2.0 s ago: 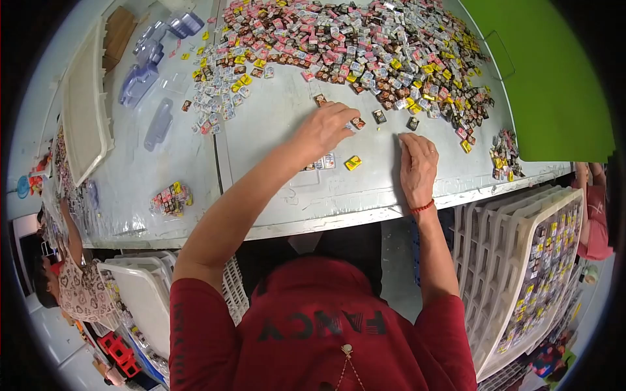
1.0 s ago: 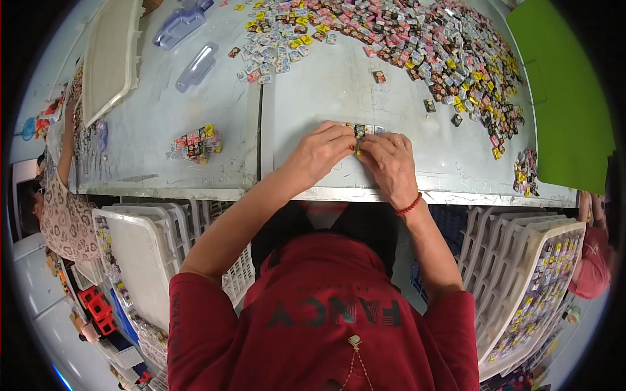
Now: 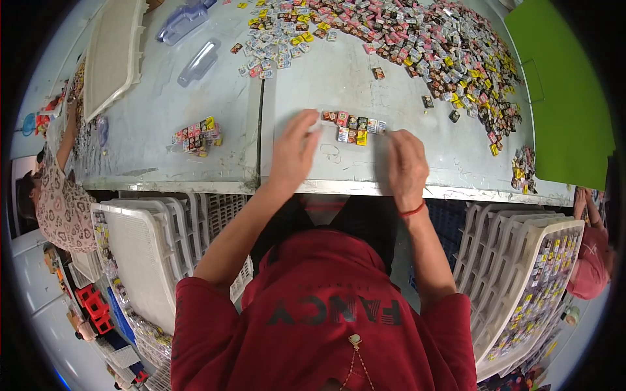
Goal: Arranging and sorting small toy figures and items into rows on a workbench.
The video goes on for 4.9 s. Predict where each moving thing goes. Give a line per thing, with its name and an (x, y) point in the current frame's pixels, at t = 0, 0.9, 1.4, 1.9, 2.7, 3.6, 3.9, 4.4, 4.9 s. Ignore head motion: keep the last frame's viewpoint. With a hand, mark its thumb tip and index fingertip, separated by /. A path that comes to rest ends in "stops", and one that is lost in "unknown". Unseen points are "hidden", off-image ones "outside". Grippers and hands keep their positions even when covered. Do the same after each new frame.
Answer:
clear blister tray with colorful mini packets: (353, 127) (359, 129) (359, 129) (360, 128) (266, 121) (220, 123) (216, 126) (212, 128) (215, 123)
yellow mini packet: (362, 138) (362, 138) (362, 138) (370, 138) (255, 135) (210, 135) (209, 140) stops
brown mini packet: (352, 136) (352, 136) (352, 136) (361, 137) (238, 138) hidden hidden hidden hidden
pale blue mini packet: (342, 135) (342, 135) (342, 135) (352, 136) (231, 139) hidden hidden hidden hidden
left hand: (323, 138)/(318, 115) (332, 132)/(325, 104) (339, 128)/(341, 123) (313, 114)/(314, 108) (222, 120)/(221, 114) (191, 164)/(211, 160) (189, 153)/(212, 150) (185, 157)/(212, 152) (193, 138)/(215, 139)
right hand: (390, 143)/(395, 131) (393, 132)/(398, 122) (394, 133)/(399, 122) (396, 130)/(398, 121) (304, 115)/(304, 102) (199, 111)/(212, 104) (202, 120)/(216, 113) (234, 145)/(210, 107) (241, 136)/(218, 108)

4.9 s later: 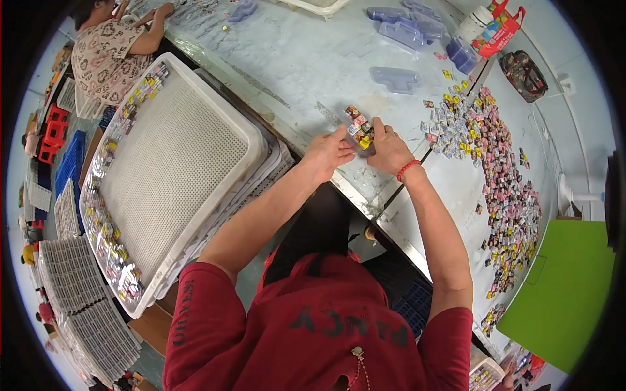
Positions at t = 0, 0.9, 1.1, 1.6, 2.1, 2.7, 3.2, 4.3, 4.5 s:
clear blister tray with colorful mini packets: (360, 128) (347, 111) (285, 111) (122, 168) (118, 172) (105, 168) (111, 157) hidden hidden
stack of filled blister trays: (360, 133) (340, 123) (272, 132) (119, 176) (117, 176) (105, 170) (111, 160) hidden hidden
left hand: (345, 123)/(349, 138) (347, 119)/(342, 122) (275, 117)/(279, 116) (121, 170)/(125, 172) (111, 172)/(114, 174) (98, 182)/(102, 184) (108, 161)/(110, 169) (388, 80)/(378, 78) (393, 67)/(385, 65)
right hand: (372, 159)/(375, 122) (364, 145)/(363, 97) (310, 146)/(308, 81) (312, 162)/(313, 102) (314, 165)/(313, 109) (317, 184)/(325, 134) (346, 196)/(363, 156) (381, 223)/(392, 206) (384, 221)/(394, 206)

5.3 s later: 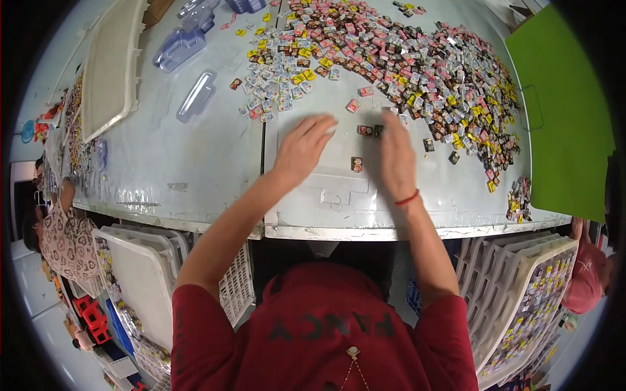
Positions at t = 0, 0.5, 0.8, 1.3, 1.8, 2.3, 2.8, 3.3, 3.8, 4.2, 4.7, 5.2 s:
pink mini packet: (352, 106) (349, 134) (353, 134) (357, 137) (362, 140) hidden hidden hidden hidden (312, 173) hidden hidden
brown mini packet: (365, 130) (364, 131) (366, 132) (372, 144) (372, 142) (373, 147) hidden hidden hidden hidden hidden hidden
black mini packet: (379, 131) (380, 133) (379, 135) (381, 146) (382, 148) (382, 150) (383, 148) (324, 184) (324, 175) (325, 172) hidden hidden
pink mini packet: hidden (390, 114) (380, 120) (381, 128) (397, 147) (393, 151) (374, 159) (353, 168) (332, 177) (337, 180) (342, 184) (341, 185)
left hand: (329, 138)/(334, 122) (348, 140)/(358, 127) (355, 140)/(366, 121) (364, 152)/(372, 130) (366, 152)/(373, 132) (373, 159)/(384, 139) (376, 152)/(384, 140) (317, 190)/(323, 178) (319, 181)/(319, 170) (312, 180)/(311, 168) (335, 193)/(332, 179) (340, 182)/(346, 161)
right hand: (386, 133)/(385, 114) (390, 138)/(388, 123) (384, 142)/(384, 129) (386, 133)/(393, 122) (399, 147)/(401, 141) (391, 158)/(394, 143) (390, 155)/(392, 139) (333, 188)/(332, 172) (333, 185)/(333, 169) (340, 184)/(340, 172) (341, 188)/(343, 171) (351, 178)/(354, 172)

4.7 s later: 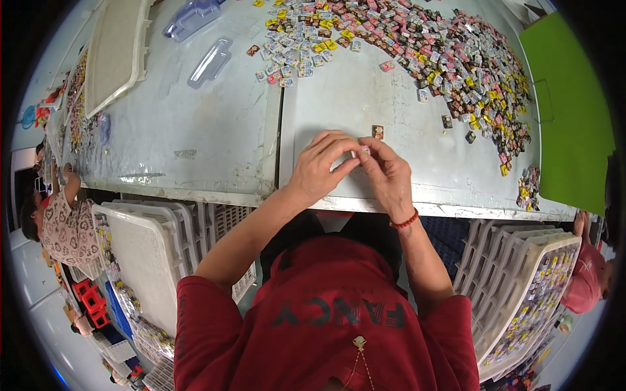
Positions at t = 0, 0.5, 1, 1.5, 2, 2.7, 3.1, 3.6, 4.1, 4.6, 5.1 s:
black mini packet: hidden hidden hidden (338, 145) (338, 145) (338, 145) (338, 145) (338, 145) (346, 148) (354, 151) (363, 154)
pink mini packet: (364, 151) (363, 151) (363, 152) (362, 152) (362, 152) (362, 152) (362, 152) (362, 152) (360, 155) (357, 158) (355, 161)
black mini packet: (447, 121) (447, 121) (447, 121) (438, 126) (429, 131) (433, 121) (443, 130) (403, 84) hidden hidden hidden
brown mini packet: hidden hidden hidden hidden (475, 125) (475, 125) (479, 138) (439, 146) (384, 158) hidden hidden
yellow mini packet: hidden hidden hidden hidden (458, 122) (458, 130) (458, 133) (460, 136) (376, 152) (379, 152) (382, 151)
left hand: (354, 161)/(353, 145) (358, 152)/(365, 131) (348, 149)/(356, 127) (439, 132)/(445, 119) (422, 135)/(426, 127) (427, 129)/(436, 120) (439, 138)/(450, 129) (411, 99)/(413, 89) (363, 158)/(368, 145) (363, 170)/(370, 153) (351, 167)/(358, 142)
right hand: (360, 157)/(363, 140) (370, 148)/(373, 142) (362, 153)/(364, 145) (455, 122)/(462, 111) (459, 125)/(465, 116) (455, 134)/(459, 127) (455, 136)/(461, 127) (455, 139)/(459, 130) (377, 158)/(382, 147) (380, 166)/(381, 154) (371, 163)/(371, 147)

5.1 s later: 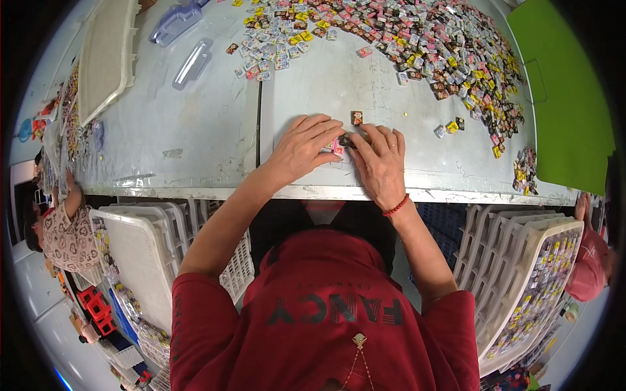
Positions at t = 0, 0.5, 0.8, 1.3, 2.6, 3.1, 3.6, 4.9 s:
black mini packet: hidden hidden hidden hidden (383, 147) (375, 144) (366, 140) (368, 138)
left hand: (336, 155)/(341, 130) (336, 151)/(335, 135) (333, 148)/(333, 131) (339, 154)/(340, 119) (356, 162)/(360, 139) (355, 158)/(358, 140) (357, 160)/(360, 142) (334, 67)/(336, 43)
right hand: (355, 150)/(354, 134) (353, 147)/(352, 138) (353, 150)/(352, 142) (337, 175)/(346, 139) (388, 146)/(388, 137) (371, 137)/(375, 134) (375, 148)/(376, 138) (355, 68)/(352, 48)

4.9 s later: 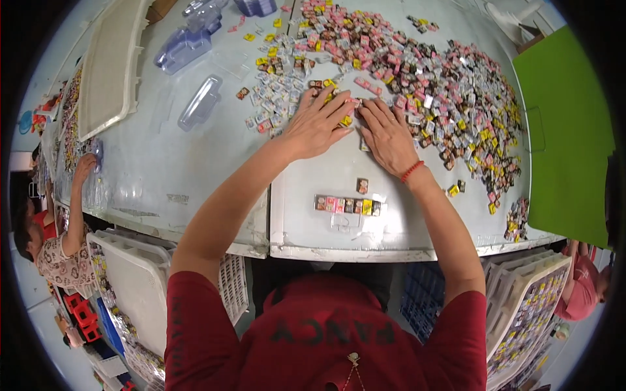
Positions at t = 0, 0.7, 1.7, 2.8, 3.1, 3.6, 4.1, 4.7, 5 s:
yellow mini packet: hidden (349, 145) (353, 154) (357, 218) (358, 212) stops
brown mini packet: hidden (337, 146) (336, 145) hidden hidden (347, 213) stops
pale blue mini packet: hidden hidden (325, 149) hidden hidden hidden hidden (339, 217) (338, 216)
left hand: (345, 124)/(348, 97) (329, 158)/(327, 144) (327, 157)/(324, 144) (343, 223)/(347, 216) (344, 223)/(348, 215) (336, 220)/(341, 213) (334, 220)/(338, 212) (336, 216)/(337, 208) (336, 212)/(339, 205)
right hand: (365, 127)/(364, 105) (357, 150)/(355, 137) (358, 160)/(355, 146) (360, 223)/(361, 211) stops

